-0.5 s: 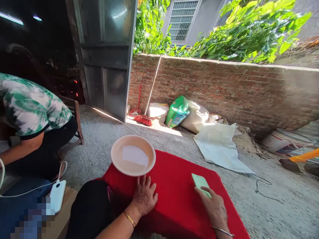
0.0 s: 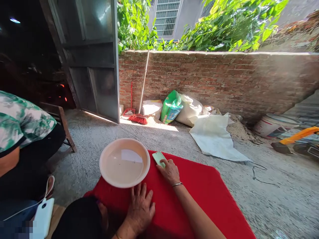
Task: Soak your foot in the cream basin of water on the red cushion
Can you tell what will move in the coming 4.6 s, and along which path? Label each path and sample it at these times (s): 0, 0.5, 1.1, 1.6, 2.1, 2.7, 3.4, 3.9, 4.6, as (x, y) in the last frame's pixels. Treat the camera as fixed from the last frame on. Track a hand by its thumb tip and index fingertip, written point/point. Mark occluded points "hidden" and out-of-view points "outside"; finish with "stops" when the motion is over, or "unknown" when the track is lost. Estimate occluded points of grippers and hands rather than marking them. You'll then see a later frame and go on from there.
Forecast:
light green scrub brush: (160, 160) (220, 178) (167, 157) hidden hidden (224, 211) (153, 188) (167, 191) (157, 196)
left hand: (154, 202)/(152, 191) (150, 200)/(149, 191) (147, 201)/(148, 193) (144, 196)/(146, 190) (137, 191)/(141, 185) (138, 190)/(142, 184) (130, 192)/(132, 192) (131, 195)/(134, 187) (133, 197)/(134, 191)
right hand: (159, 165)/(160, 162) (211, 176)/(212, 178) (166, 161)/(168, 159) unknown

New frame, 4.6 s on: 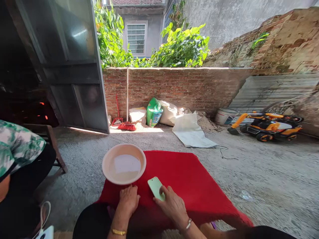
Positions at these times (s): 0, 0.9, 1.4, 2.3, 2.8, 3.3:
light green scrub brush: (157, 189) (152, 194) (174, 192) (171, 198) (193, 197) (194, 196)
right hand: (157, 198)/(160, 195) (154, 205)/(154, 195) (173, 200)/(174, 193) (174, 207)/(173, 198) (193, 205)/(194, 198) (193, 202)/(192, 196)

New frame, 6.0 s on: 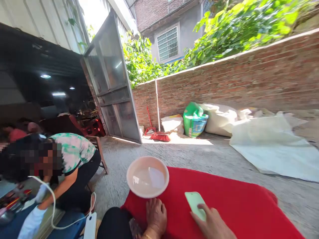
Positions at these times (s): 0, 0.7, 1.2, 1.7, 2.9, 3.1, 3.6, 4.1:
light green scrub brush: (197, 206) (203, 216) (247, 230) (179, 206) outside (257, 238) outside (223, 232)
left hand: (160, 205)/(163, 208) (161, 206)/(164, 214) (162, 206)/(164, 212) (163, 205)/(165, 211) (161, 207)/(163, 213) (159, 207)/(160, 213) (158, 205)/(157, 210) (157, 204)/(157, 209)
right hand: (192, 212)/(192, 210) (203, 224)/(204, 219) (245, 234)/(248, 234) (184, 219)/(183, 211) outside outside outside outside/(227, 238)

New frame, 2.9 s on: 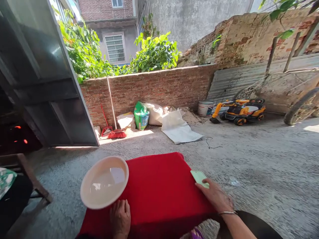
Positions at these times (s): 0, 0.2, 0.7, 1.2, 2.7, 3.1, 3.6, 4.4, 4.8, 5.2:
light green scrub brush: (200, 179) (179, 183) (182, 187) (165, 191) (204, 183) (190, 185) (170, 186) (148, 187) (178, 177) (146, 183)
left hand: (124, 201)/(126, 206) (123, 201)/(124, 206) (121, 200)/(121, 206) (120, 200)/(120, 205) (119, 201)/(119, 205) (122, 200)/(122, 206) (123, 199)/(125, 204) (127, 200)/(129, 206) stops
right hand: (196, 181)/(198, 182) (179, 190)/(179, 187) (184, 193)/(183, 190) (169, 199)/(167, 194) (202, 186)/(203, 186) (191, 191)/(193, 190) (166, 193)/(165, 188) (149, 192)/(148, 188) (176, 180)/(177, 178) (147, 189)/(147, 184)

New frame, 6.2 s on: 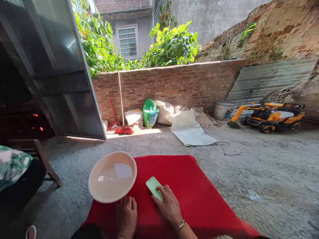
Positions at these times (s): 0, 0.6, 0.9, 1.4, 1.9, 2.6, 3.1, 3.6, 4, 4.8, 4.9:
light green scrub brush: (155, 189) (189, 186) (184, 185) (186, 186) (185, 186) (179, 189) (177, 190) (177, 190) (180, 189) (166, 185) (174, 184)
right hand: (155, 194)/(155, 190) (186, 189)/(188, 186) (183, 193)/(183, 187) (184, 190)/(186, 187) (183, 192)/(184, 188) (179, 194)/(179, 190) (178, 195)/(178, 191) (178, 195)/(178, 191) (179, 194)/(179, 191) (164, 190)/(165, 186) (169, 188)/(171, 185)

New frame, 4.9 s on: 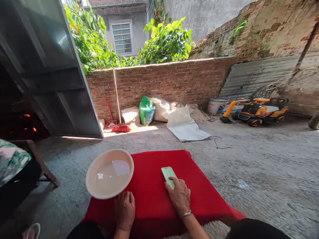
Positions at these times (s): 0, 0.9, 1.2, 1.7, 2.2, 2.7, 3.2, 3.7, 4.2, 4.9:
light green scrub brush: (170, 178) (156, 183) (163, 178) (162, 179) (161, 179) (157, 181) stops
left hand: (129, 192)/(131, 198) (129, 191)/(130, 197) (129, 191)/(130, 197) (129, 191)/(130, 197) (129, 191)/(131, 197) (129, 191)/(131, 197) (129, 191)/(132, 196) (127, 187)/(130, 183) (120, 187)/(122, 189) (116, 192)/(119, 193)
right hand: (166, 182)/(167, 179) (158, 189)/(157, 185) (162, 185)/(161, 180) (162, 185)/(161, 181) (161, 186)/(160, 183) stops

